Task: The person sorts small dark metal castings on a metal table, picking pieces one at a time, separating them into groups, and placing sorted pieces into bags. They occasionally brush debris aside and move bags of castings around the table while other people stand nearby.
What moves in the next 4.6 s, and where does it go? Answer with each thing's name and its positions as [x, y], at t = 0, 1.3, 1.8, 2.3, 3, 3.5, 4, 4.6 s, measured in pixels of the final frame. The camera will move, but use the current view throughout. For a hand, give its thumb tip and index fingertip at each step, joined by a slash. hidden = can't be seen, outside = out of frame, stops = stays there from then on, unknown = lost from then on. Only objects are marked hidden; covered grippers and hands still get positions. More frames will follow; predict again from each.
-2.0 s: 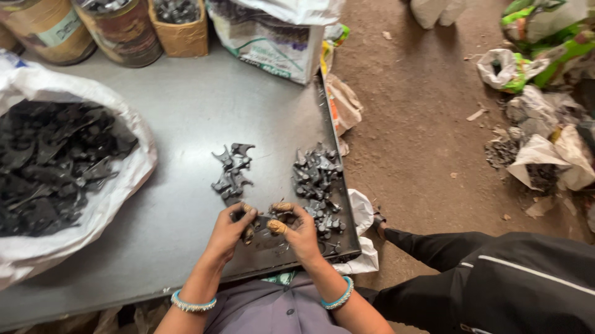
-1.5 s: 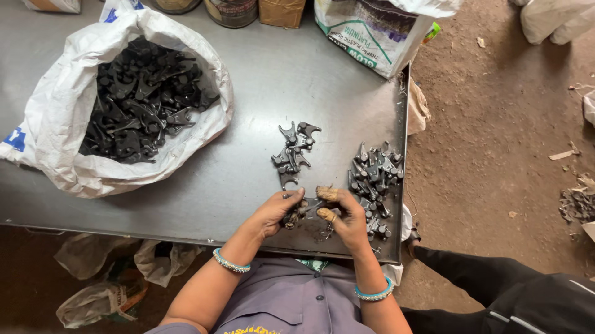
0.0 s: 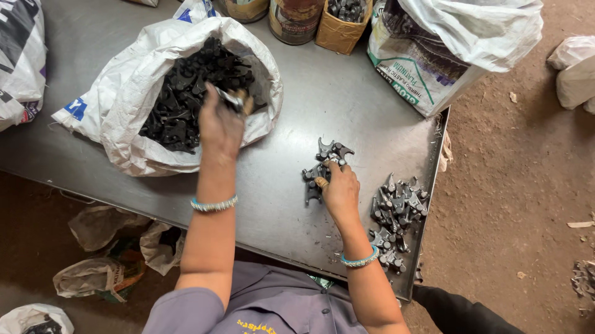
dark forked metal casting: [325, 170] [330, 221] hidden hidden hidden hidden hidden hidden
dark forked metal casting: hidden [309, 187] [309, 187] [326, 202] [397, 221] hidden hidden hidden
dark forked metal casting: hidden hidden hidden [307, 211] [307, 211] [307, 211] [307, 211] [302, 226]
left hand: [208, 78]/[226, 74] [319, 214]/[318, 216] [294, 185]/[303, 190] [307, 177]/[299, 173] [317, 192]/[308, 150] [322, 175]/[344, 152] [298, 184]/[309, 169] [308, 188]/[317, 163]
right hand: [316, 179]/[327, 162] [344, 225]/[331, 219] [312, 206]/[320, 192] [327, 213]/[337, 200] [384, 212]/[398, 210] [329, 179]/[338, 159] [363, 247]/[366, 233] [293, 217]/[313, 203]

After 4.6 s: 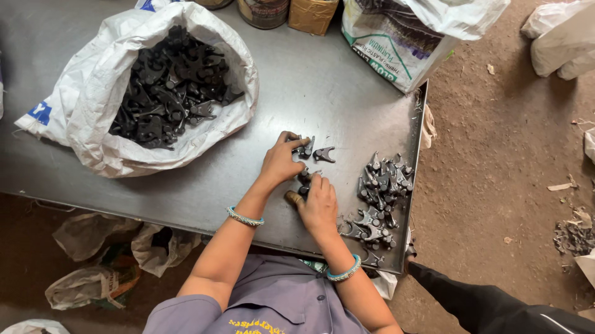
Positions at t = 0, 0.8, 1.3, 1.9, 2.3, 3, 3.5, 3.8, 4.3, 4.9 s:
dark forked metal casting: [304, 190] [318, 178] hidden hidden hidden hidden hidden hidden hidden hidden
dark forked metal casting: hidden hidden [314, 166] [318, 181] [317, 182] hidden hidden hidden hidden hidden
dark forked metal casting: [306, 148] [306, 148] [306, 148] [306, 148] [306, 148] [306, 148] [303, 152] [313, 159] [321, 174] [342, 185]
small bunch of dark castings: hidden [294, 173] [281, 174] [291, 190] [294, 198] [282, 172] hidden hidden hidden hidden
left hand: [303, 163]/[310, 137] [298, 171]/[300, 159] [283, 152]/[290, 156] [303, 173]/[301, 178] [308, 176]/[313, 184] [278, 143]/[296, 159] [180, 67]/[186, 65] [299, 155]/[300, 141] [310, 170]/[307, 168] [315, 173]/[311, 166]
right hand: [290, 193]/[310, 178] [336, 183]/[332, 173] [300, 176]/[320, 162] [329, 186]/[331, 167] [324, 172]/[321, 164] [305, 162]/[314, 153] [306, 163]/[312, 155] [325, 166]/[323, 159] [339, 169]/[331, 173] [331, 184]/[338, 182]

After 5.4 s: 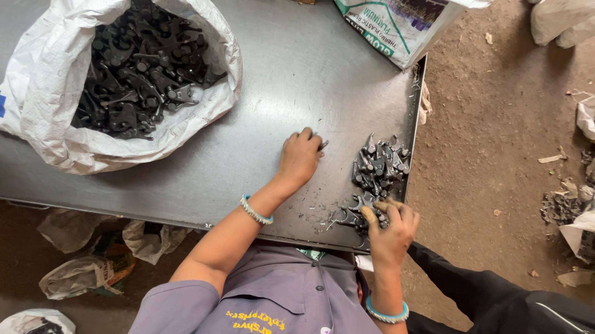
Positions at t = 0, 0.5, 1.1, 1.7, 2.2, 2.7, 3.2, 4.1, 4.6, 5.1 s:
dark forked metal casting: [319, 146] [316, 169] [324, 180] hidden hidden hidden hidden hidden hidden hidden
large handful of dark castings: hidden hidden hidden [388, 163] [389, 164] [398, 142] [382, 138] [397, 128] [427, 148] [452, 158]
left hand: [321, 155]/[319, 147] [290, 163]/[287, 154] [312, 175]/[315, 166] [198, 96]/[189, 96] [364, 184]/[382, 131] [371, 166]/[393, 110] [352, 164]/[365, 112] [388, 146]/[389, 110] [412, 154]/[430, 125] [385, 179]/[385, 161]
right hand: [363, 209]/[379, 204] [316, 178]/[321, 157] [334, 180]/[332, 172] [387, 186]/[409, 178] [372, 187]/[416, 156] [381, 164]/[417, 123] [362, 222]/[373, 202] [384, 143]/[403, 106] [433, 141]/[433, 114] [452, 152]/[457, 131]

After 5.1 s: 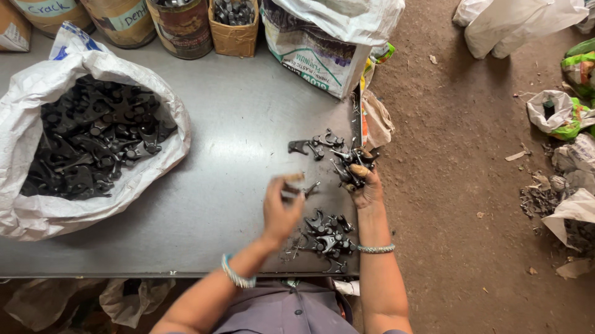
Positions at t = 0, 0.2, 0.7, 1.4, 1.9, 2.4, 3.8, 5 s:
large handful of dark castings: [354, 167] [365, 181] [417, 215] [429, 223] hidden hidden hidden hidden
handful of dark castings: [316, 146] [316, 146] [316, 146] [316, 146] [316, 146] [316, 146] [316, 151] [388, 247]
left hand: [304, 194]/[302, 179] [321, 253]/[325, 237] [330, 265]/[339, 253] [363, 237]/[368, 228] [363, 222]/[370, 217] [326, 208]/[321, 168] [291, 160]/[294, 137] [320, 139]/[315, 136]
right hand: [352, 162]/[356, 144] [368, 181]/[370, 159] [415, 217]/[423, 198] [425, 209]/[436, 209] [419, 199]/[426, 195] [345, 156]/[353, 140] [292, 132]/[291, 123] [408, 212]/[408, 218]

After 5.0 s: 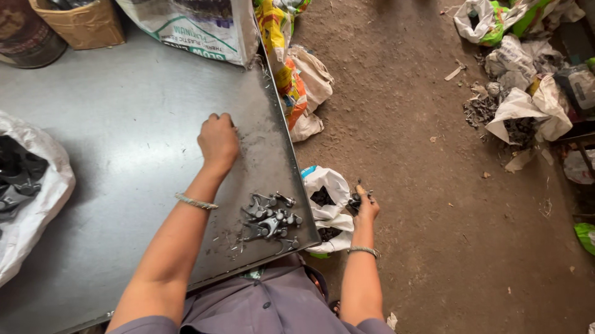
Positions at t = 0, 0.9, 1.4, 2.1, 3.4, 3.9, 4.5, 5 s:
white woven sack of dark castings: [26, 190] [26, 190] [26, 190] [26, 190] outside outside stops
left hand: [238, 124]/[231, 122] [292, 181]/[288, 175] [228, 257]/[209, 204] [109, 250]/[111, 230] unknown
right hand: [358, 173]/[360, 179] [345, 182]/[347, 177] [279, 203]/[292, 183] [228, 224]/[229, 186] [43, 234]/[54, 214] [1, 294]/[0, 271] [71, 330]/[69, 307] outside/[65, 330]

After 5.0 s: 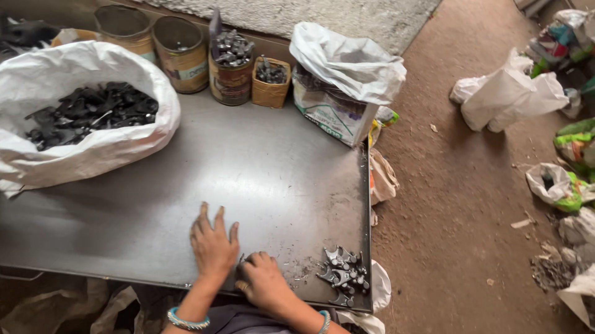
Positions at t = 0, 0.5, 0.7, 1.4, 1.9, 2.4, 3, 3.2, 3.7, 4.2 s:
white woven sack of dark castings: [84, 116] [84, 116] [84, 116] [84, 116] [84, 116] [84, 116] [84, 116] [84, 116] [84, 116] [59, 95]
white sack with green and purple print: [344, 82] [344, 82] [344, 65] [323, 120] [272, 185] [414, 213] outside outside hidden hidden
left hand: [237, 224]/[220, 208] [298, 269]/[296, 244] [298, 236]/[296, 223] [287, 267]/[284, 248] [277, 290]/[278, 267] [288, 290]/[290, 271] [309, 291]/[308, 270] [309, 287]/[310, 267] [272, 255]/[269, 236] [119, 138]/[28, 142]
right hand: [238, 285]/[241, 269] [347, 85]/[409, 78] [345, 42]/[403, 47] [335, 113]/[341, 105] [322, 181]/[307, 172] [551, 264]/[535, 241] outside [564, 302]/[565, 298] [279, 220]/[280, 215] [193, 264]/[196, 246]

